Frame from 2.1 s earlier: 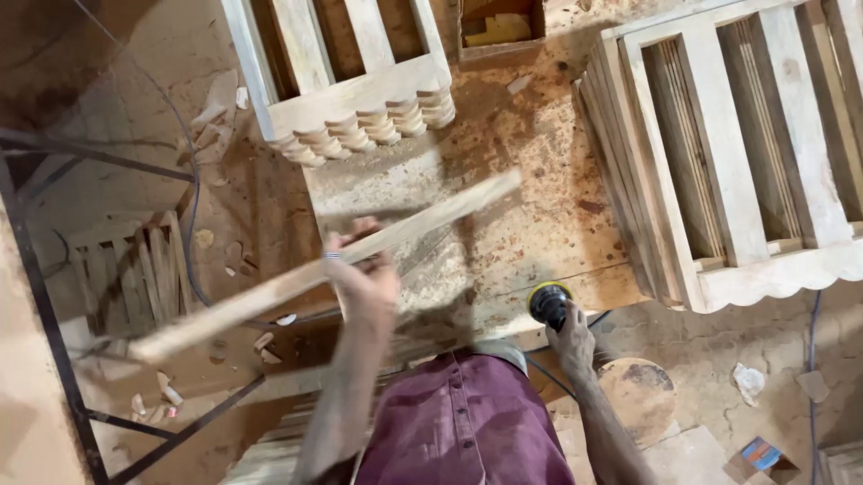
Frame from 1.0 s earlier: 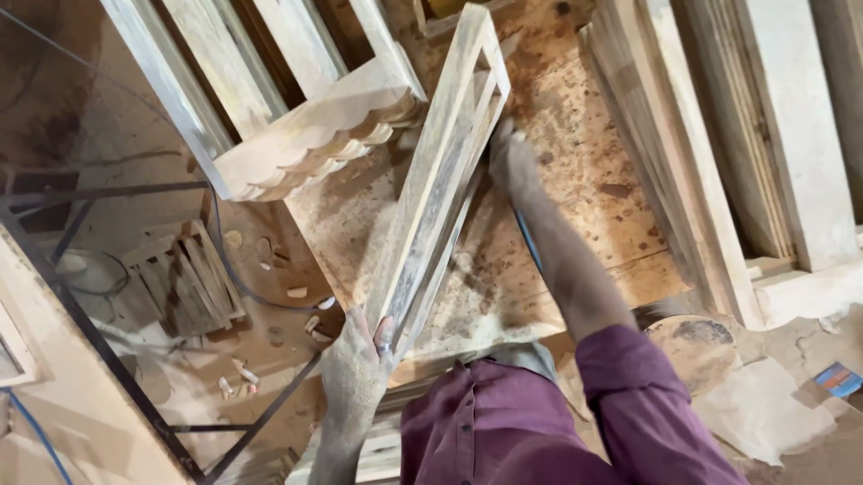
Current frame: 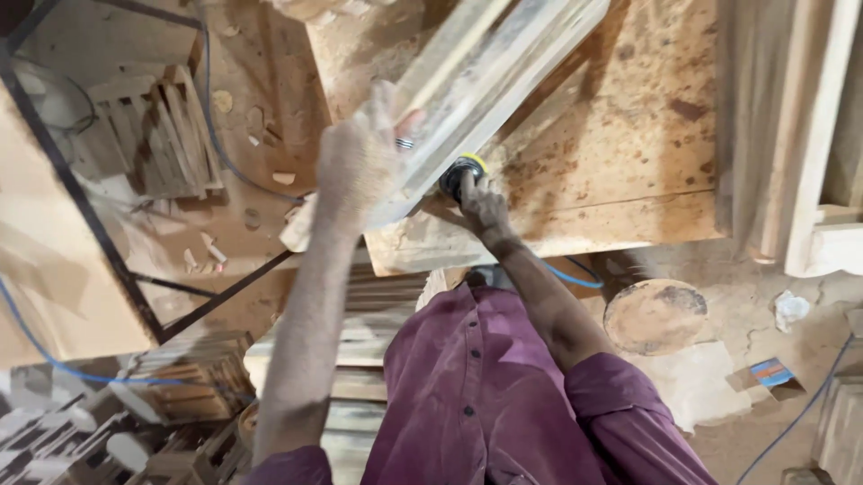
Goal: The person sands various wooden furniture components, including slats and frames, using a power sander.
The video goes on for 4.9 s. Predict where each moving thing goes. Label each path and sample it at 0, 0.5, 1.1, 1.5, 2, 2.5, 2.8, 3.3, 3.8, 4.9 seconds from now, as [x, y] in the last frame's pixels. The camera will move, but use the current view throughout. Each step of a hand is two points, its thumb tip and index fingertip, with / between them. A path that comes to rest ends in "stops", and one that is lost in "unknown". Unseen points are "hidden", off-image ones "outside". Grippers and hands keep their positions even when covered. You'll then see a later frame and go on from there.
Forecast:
black and yellow power sander: [462, 176] [571, 63] [570, 46] [484, 170] [494, 180] [515, 114] [592, 34] [628, 6] [482, 279] [498, 154]
slatted wooden frame with scalloped edge: [465, 101] [438, 95] [489, 112] [471, 162] [475, 166] [482, 137] [493, 108] [503, 124] [515, 214] [458, 191]
left hand: [420, 111]/[381, 89] [360, 122]/[330, 108] [437, 191]/[403, 181] [459, 196]/[425, 184] [465, 179]/[434, 157] [444, 180]/[415, 159] [438, 173]/[407, 157] [464, 200]/[435, 183] [470, 275]/[452, 250] [402, 287]/[375, 260]
right hand: [466, 188]/[471, 172] [563, 74]/[601, 51] [545, 37]/outside [468, 172]/[482, 158] [474, 191]/[474, 170] [509, 131]/[536, 97] [585, 61]/[629, 25] [622, 12]/outside [496, 243]/[500, 218] [499, 176]/[533, 141]

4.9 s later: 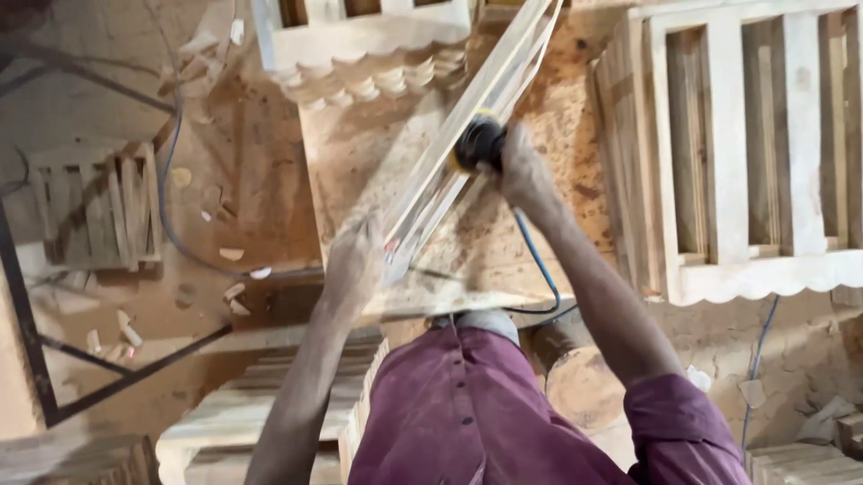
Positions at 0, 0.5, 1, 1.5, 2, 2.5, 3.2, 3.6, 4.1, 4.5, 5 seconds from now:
black and yellow power sander: [480, 144] [538, 127] [685, 136] [719, 117] [542, 97] [548, 106] [597, 98] [557, 86] [652, 159] [636, 164] [579, 157]
slatted wooden frame with scalloped edge: [452, 155] [466, 136] [461, 112] [322, 230] [331, 239] [342, 245] [338, 233] [327, 227] [372, 209] [390, 195] [395, 191]
left hand: [396, 242]/[377, 212] [395, 273]/[373, 235] [367, 258]/[352, 277] [455, 162]/[420, 140] [473, 190]/[425, 180] [481, 195]/[431, 177] [439, 165]/[406, 165] [435, 160]/[410, 160] [497, 151]/[466, 151] [422, 192]/[354, 113] [386, 144]/[356, 96]
right hand: [480, 163]/[507, 133] [534, 142]/[568, 110] [685, 154]/[764, 132] [747, 121]/[817, 77] [535, 115]/[553, 44] [514, 124]/[544, 89] [594, 51]/[614, 17] [539, 84]/[560, 44] [629, 171]/[836, 46] [610, 180]/[781, 47] [570, 173]/[691, 51]

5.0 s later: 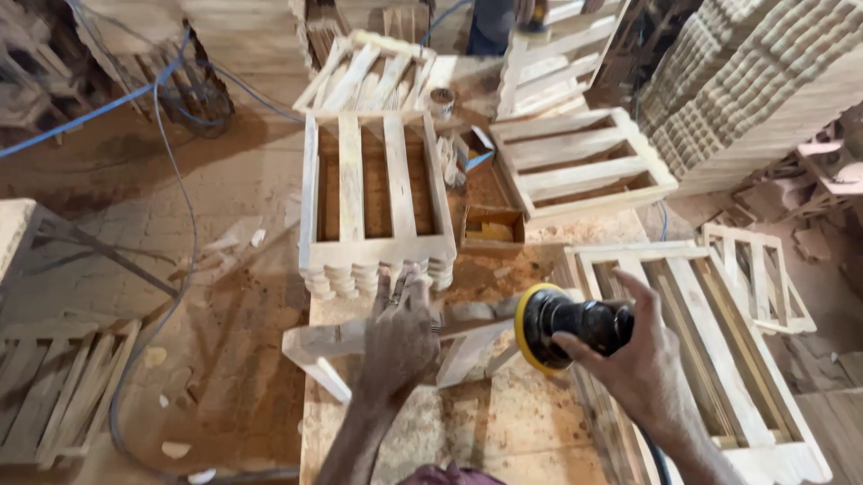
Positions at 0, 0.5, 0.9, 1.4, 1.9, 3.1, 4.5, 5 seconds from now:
black and yellow power sander: [569, 327] [583, 283] [531, 289] [537, 287] [579, 284] [560, 301] [498, 285] [524, 286]
slatted wooden frame with scalloped edge: [431, 344] [417, 309] [414, 326] [414, 328] [414, 326] [420, 325] [421, 300] [417, 302]
left hand: [432, 307]/[414, 275] [478, 309]/[436, 289] [473, 313]/[432, 308] [490, 324]/[441, 305] [492, 327]/[442, 310] [485, 319]/[440, 310] [417, 279]/[414, 268] [449, 297]/[403, 267]
right hand: [564, 338]/[627, 272] [575, 277]/[613, 235] [535, 275]/[552, 252] [540, 295]/[567, 262] [572, 274]/[597, 249] [551, 299]/[569, 271] [490, 309]/[506, 275] [498, 301]/[514, 269]

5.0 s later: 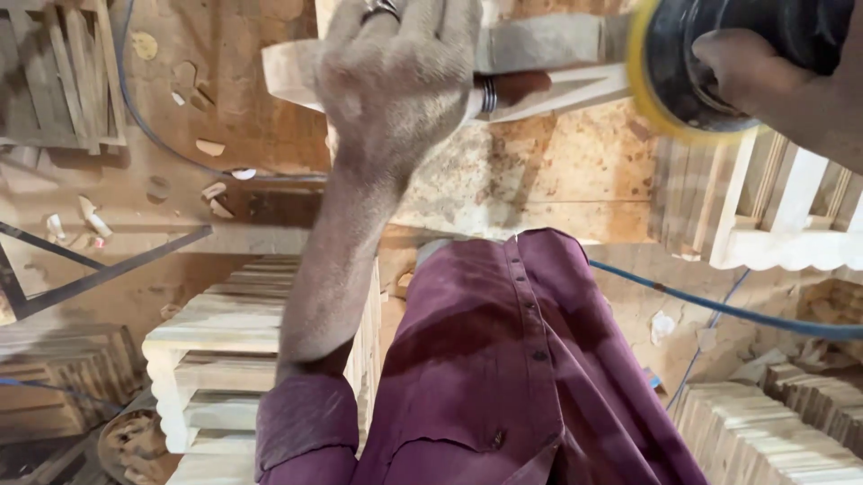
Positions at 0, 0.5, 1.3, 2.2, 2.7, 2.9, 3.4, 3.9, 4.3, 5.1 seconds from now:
black and yellow power sander: [721, 57] [694, 38] [499, 2] [533, 11] [555, 22] [556, 35] outside [421, 41] outside outside
slatted wooden frame with scalloped edge: [472, 67] [460, 70] [500, 39] [497, 41] [492, 49] [503, 50] [535, 14] [563, 47] [559, 12] outside
left hand: [541, 63]/outside [550, 80]/[453, 23] [351, 64]/[303, 24] [391, 64]/[360, 26] [397, 63]/[366, 27] [404, 79]/[365, 35] [400, 49]/[363, 18] [376, 32]/[350, 1] outside outside
right hand: [641, 83]/[714, 8] [677, 51]/outside [493, 19]/outside [521, 49]/outside [550, 54]/outside [532, 55]/outside [610, 16]/outside [438, 36]/outside [389, 4]/outside outside

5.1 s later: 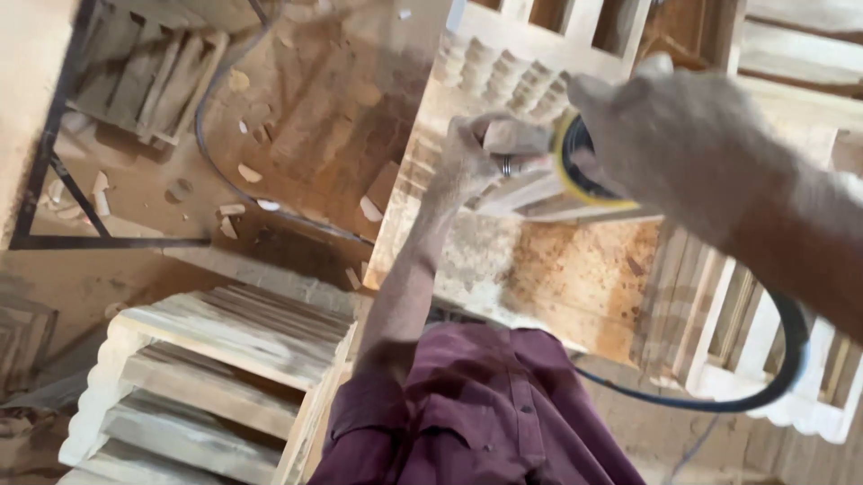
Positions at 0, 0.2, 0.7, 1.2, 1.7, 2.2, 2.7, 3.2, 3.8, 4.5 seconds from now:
black and yellow power sander: [593, 159] [593, 154] [589, 120] [494, 145] [467, 146] [476, 145] [857, 197] [606, 189] outside [611, 308]
slatted wooden frame with scalloped edge: [614, 189] [619, 187] [632, 167] [610, 197] [588, 194] [587, 197] [657, 203] [688, 209] [778, 205] outside
left hand: [540, 161]/[530, 130] [542, 166]/[530, 128] [521, 140]/[511, 113] [506, 148]/[501, 121] [503, 149]/[484, 107] [515, 164]/[496, 112] [534, 193]/[517, 170] [464, 159]/[496, 172] [446, 173]/[472, 185] [513, 237]/[511, 212]
right hand: [592, 164]/[616, 105] [590, 160]/[614, 94] [569, 126]/[602, 70] [504, 142]/[524, 90] [466, 144]/[460, 87] [453, 137]/[453, 86] [837, 174]/[849, 188] [573, 222]/[614, 194] [844, 228]/outside [654, 267]/[661, 268]

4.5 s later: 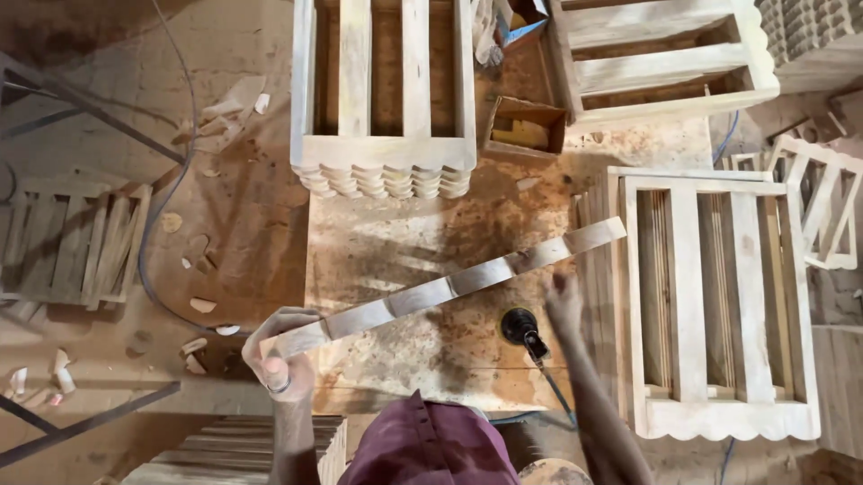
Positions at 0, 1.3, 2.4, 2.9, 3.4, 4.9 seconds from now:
black and yellow power sander: [522, 330] [522, 330] [522, 330] [522, 330] [522, 330] [544, 411]
slatted wooden frame with scalloped edge: [452, 287] [363, 208] [384, 35] stops
slatted wooden frame with scalloped edge: [717, 307] [717, 307] [717, 307] [677, 302] [544, 367] [448, 313]
left hand: [267, 366]/[309, 319] [299, 344]/[306, 334] [382, 355]/[372, 345] [465, 304]/[470, 289] [503, 428]/[493, 407] [453, 407]/[451, 396]
right hand: [542, 273]/[554, 269] [493, 321]/[489, 316] [609, 324]/[660, 333] [579, 338]/[581, 336] [546, 440]/[546, 415] [540, 417]/[557, 407]

